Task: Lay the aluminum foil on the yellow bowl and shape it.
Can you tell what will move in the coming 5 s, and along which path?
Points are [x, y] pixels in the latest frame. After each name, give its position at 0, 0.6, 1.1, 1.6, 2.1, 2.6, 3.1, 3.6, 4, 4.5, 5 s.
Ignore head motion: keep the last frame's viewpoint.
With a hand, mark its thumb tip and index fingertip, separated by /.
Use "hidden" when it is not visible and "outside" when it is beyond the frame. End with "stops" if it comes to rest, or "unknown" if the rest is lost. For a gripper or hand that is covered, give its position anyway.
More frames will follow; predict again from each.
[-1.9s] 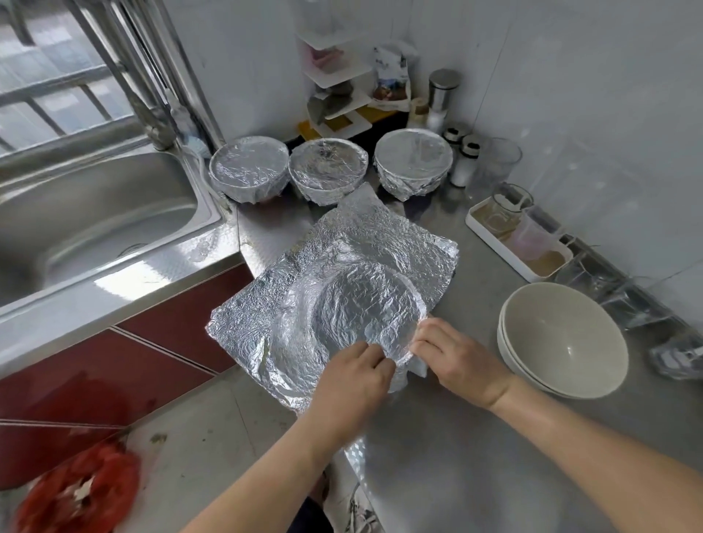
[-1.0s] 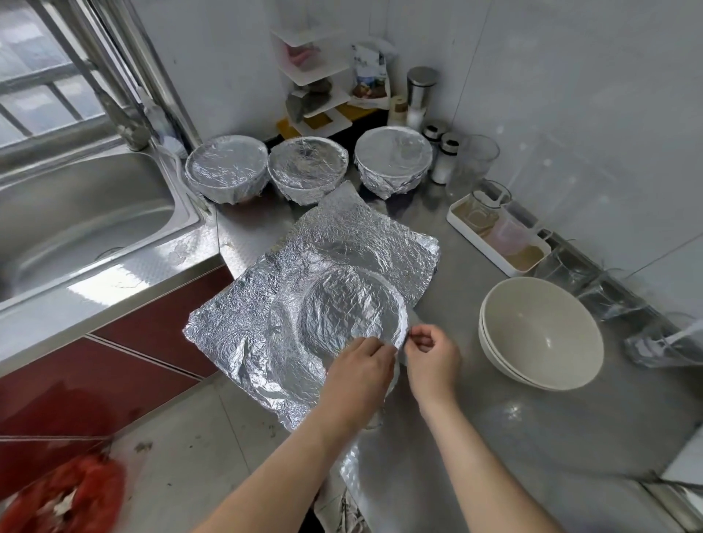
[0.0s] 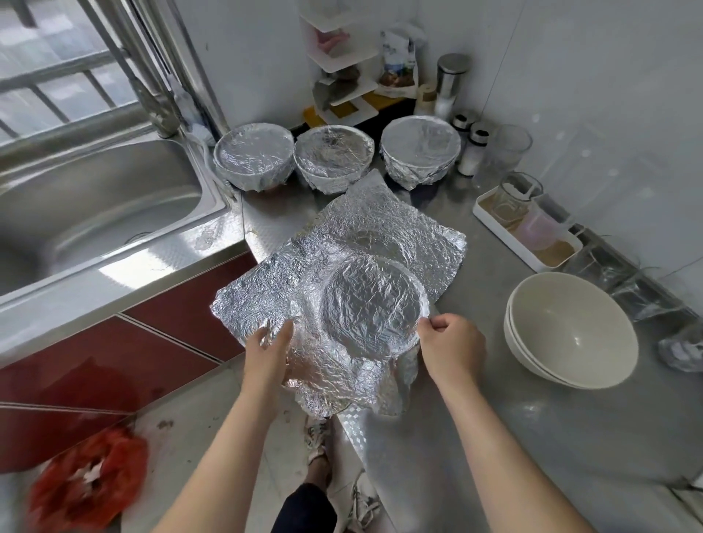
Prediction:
foil-covered yellow bowl: [373, 307] [375, 308] [376, 308] [380, 304] [373, 320] [374, 322] [369, 324] stops
left hand: [292, 321]/[272, 325] [287, 328]/[273, 317] [386, 369]/[382, 359] [381, 358]/[381, 365] [402, 366]/[398, 360] [378, 373]/[370, 374] [397, 379]/[396, 379] [389, 371]/[387, 362] [374, 381]/[373, 373] [385, 376]/[377, 366] [390, 367]/[381, 374]
right hand: [426, 317]/[425, 334] [427, 316]/[435, 325] [392, 371]/[392, 358] [412, 344]/[407, 353] [432, 355]/[414, 339] [397, 370]/[395, 371] [423, 336]/[414, 341] [408, 378]/[401, 367] [416, 355]/[405, 357] [400, 370]/[397, 363] [416, 342]/[410, 347]

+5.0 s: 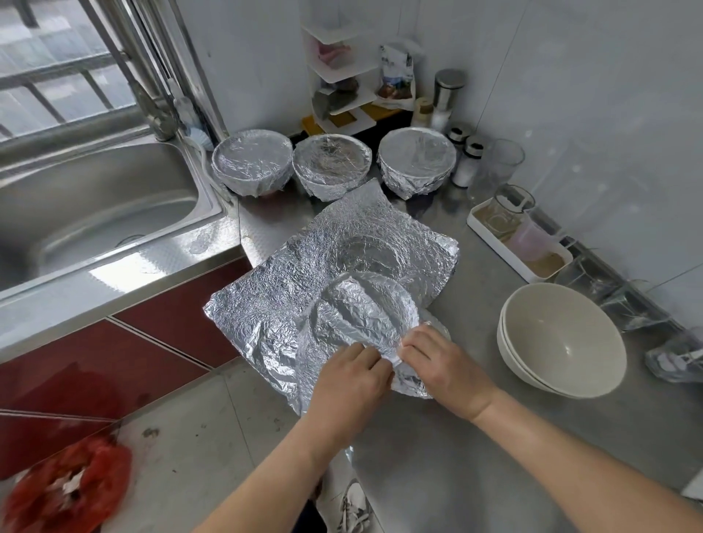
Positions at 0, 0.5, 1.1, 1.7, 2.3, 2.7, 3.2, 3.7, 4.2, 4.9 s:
foil-covered yellow bowl: [365, 325] [364, 322] [363, 322] [362, 324] [357, 326] [360, 324] [356, 324] [356, 323] [350, 315] [350, 322]
left hand: [385, 374]/[376, 381] [384, 342]/[374, 306] [375, 351]/[370, 311] [369, 371]/[365, 375] [382, 379]/[381, 381] [357, 338]/[350, 299] [356, 349]/[356, 328] [350, 371]/[345, 373] [367, 367]/[357, 379] [373, 340]/[360, 299]
right hand: [411, 350]/[405, 354] [425, 350]/[394, 314] [405, 353]/[378, 330] [398, 364]/[393, 369] [407, 334]/[400, 338] [390, 343]/[376, 305] [367, 365]/[365, 352] [372, 375]/[375, 375] [392, 344]/[385, 349] [379, 340]/[377, 321]

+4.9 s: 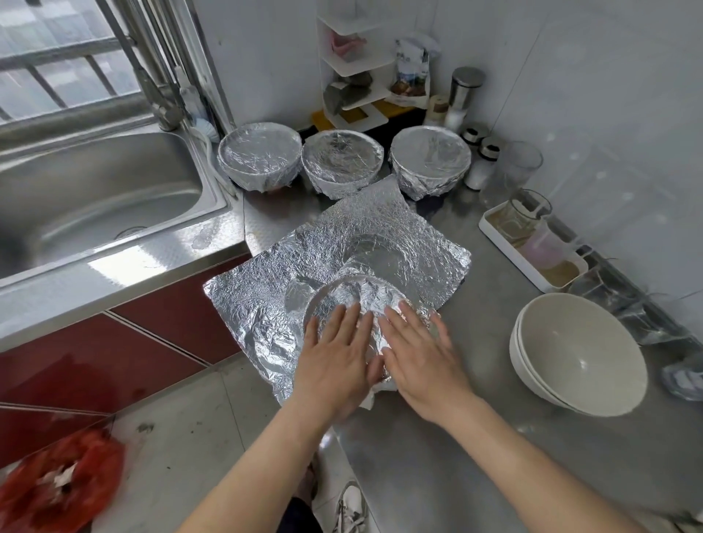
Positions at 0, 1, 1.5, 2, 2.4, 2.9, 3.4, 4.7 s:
left hand: [382, 347]/[370, 303] [347, 269]/[345, 265] [338, 269]/[338, 272] [317, 290]/[315, 284] [393, 349]/[391, 327] [405, 372]/[402, 369] [367, 311]/[359, 290] [376, 315]/[357, 277]
right hand: [389, 348]/[386, 327] [384, 280]/[388, 278] [377, 272]/[379, 276] [354, 273]/[354, 266] [434, 313]/[439, 294] [410, 371]/[410, 364] [436, 345]/[445, 322] [402, 284]/[396, 272]

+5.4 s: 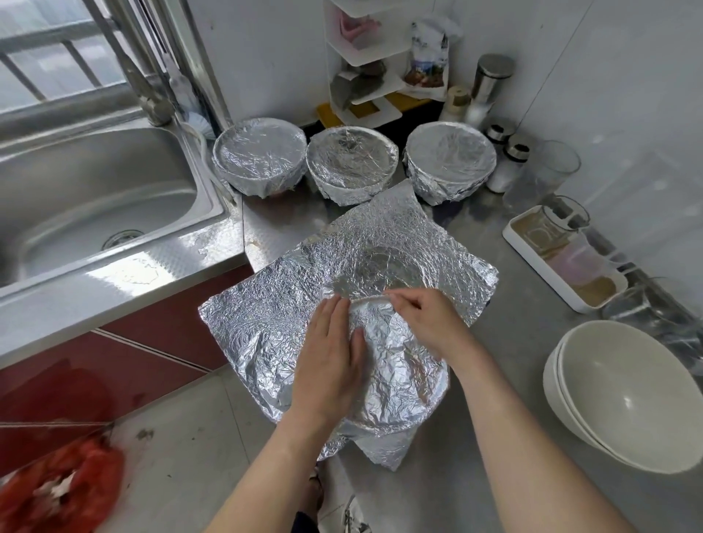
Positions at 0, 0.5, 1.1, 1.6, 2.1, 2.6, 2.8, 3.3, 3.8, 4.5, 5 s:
foil-covered yellow bowl: [382, 365] [393, 367] [389, 378] [385, 376] [390, 378] [391, 366] [390, 353] [385, 357] [385, 353] [377, 364] [377, 364]
left hand: [360, 327]/[346, 300] [383, 301]/[391, 270] [328, 351]/[326, 335] [325, 338]/[329, 326] [330, 340]/[331, 323] [344, 319]/[339, 295] [365, 286]/[372, 270] [332, 337]/[310, 321] [331, 331]/[323, 310] [345, 286]/[353, 305] [364, 294]/[369, 288]
right hand: [391, 294]/[382, 290] [439, 311]/[428, 307] [393, 285]/[391, 267] [388, 303]/[384, 308] [404, 308]/[398, 305] [439, 304]/[428, 306] [460, 327]/[449, 319] [428, 283]/[434, 316] [365, 285]/[357, 282] [398, 300]/[388, 301] [390, 302]/[385, 288]

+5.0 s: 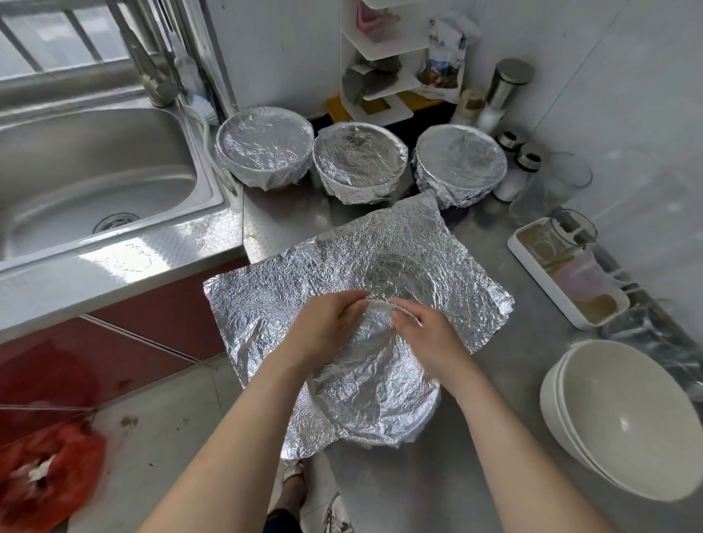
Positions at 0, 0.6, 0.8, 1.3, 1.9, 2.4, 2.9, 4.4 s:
foil-covered yellow bowl: [375, 370] [375, 371] [375, 372] [375, 374] [375, 378] [400, 399] [392, 387] [373, 369]
left hand: [365, 297]/[371, 291] [363, 299]/[370, 308] [355, 295]/[362, 289] [364, 331]/[347, 286] [319, 326]/[322, 325] [333, 373]/[337, 364] [336, 336]/[324, 315] [298, 356]/[296, 340]
right hand: [391, 307]/[387, 291] [389, 298]/[376, 296] [399, 293]/[379, 294] [389, 314]/[386, 293] [415, 319]/[407, 312] [412, 319]/[402, 310] [464, 317]/[446, 313] [450, 377]/[462, 359]

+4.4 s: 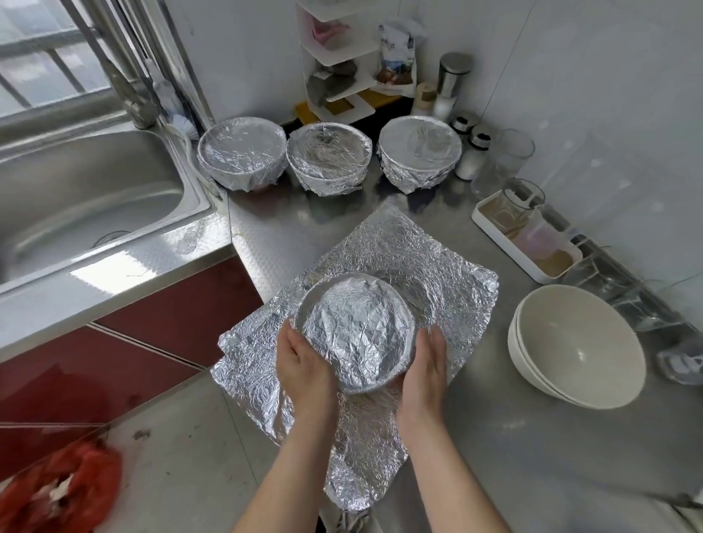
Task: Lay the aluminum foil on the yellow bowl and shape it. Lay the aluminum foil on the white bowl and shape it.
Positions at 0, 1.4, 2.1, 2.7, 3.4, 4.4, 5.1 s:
foil-covered yellow bowl: [356, 333] [321, 279] [255, 226] [263, 227] [256, 217] stops
large aluminum foil sheet: [360, 344] [360, 344] [360, 344] [360, 344] [362, 331] [394, 338] [389, 329]
stack of white bowls: [577, 346] [577, 346] [577, 346] [577, 346] [577, 346] [587, 346] [639, 367]
left hand: [287, 325]/[286, 316] [256, 249]/[268, 245] [194, 220]/[208, 224] [218, 234]/[226, 242] [282, 294]/[270, 281] [337, 368]/[326, 367] [303, 366]/[334, 358]
right hand: [421, 329]/[433, 315] [347, 250]/[364, 235] [317, 213]/[310, 211] [302, 219]/[310, 235] [388, 282]/[410, 256] [516, 345]/[521, 300] [490, 399]/[443, 346]

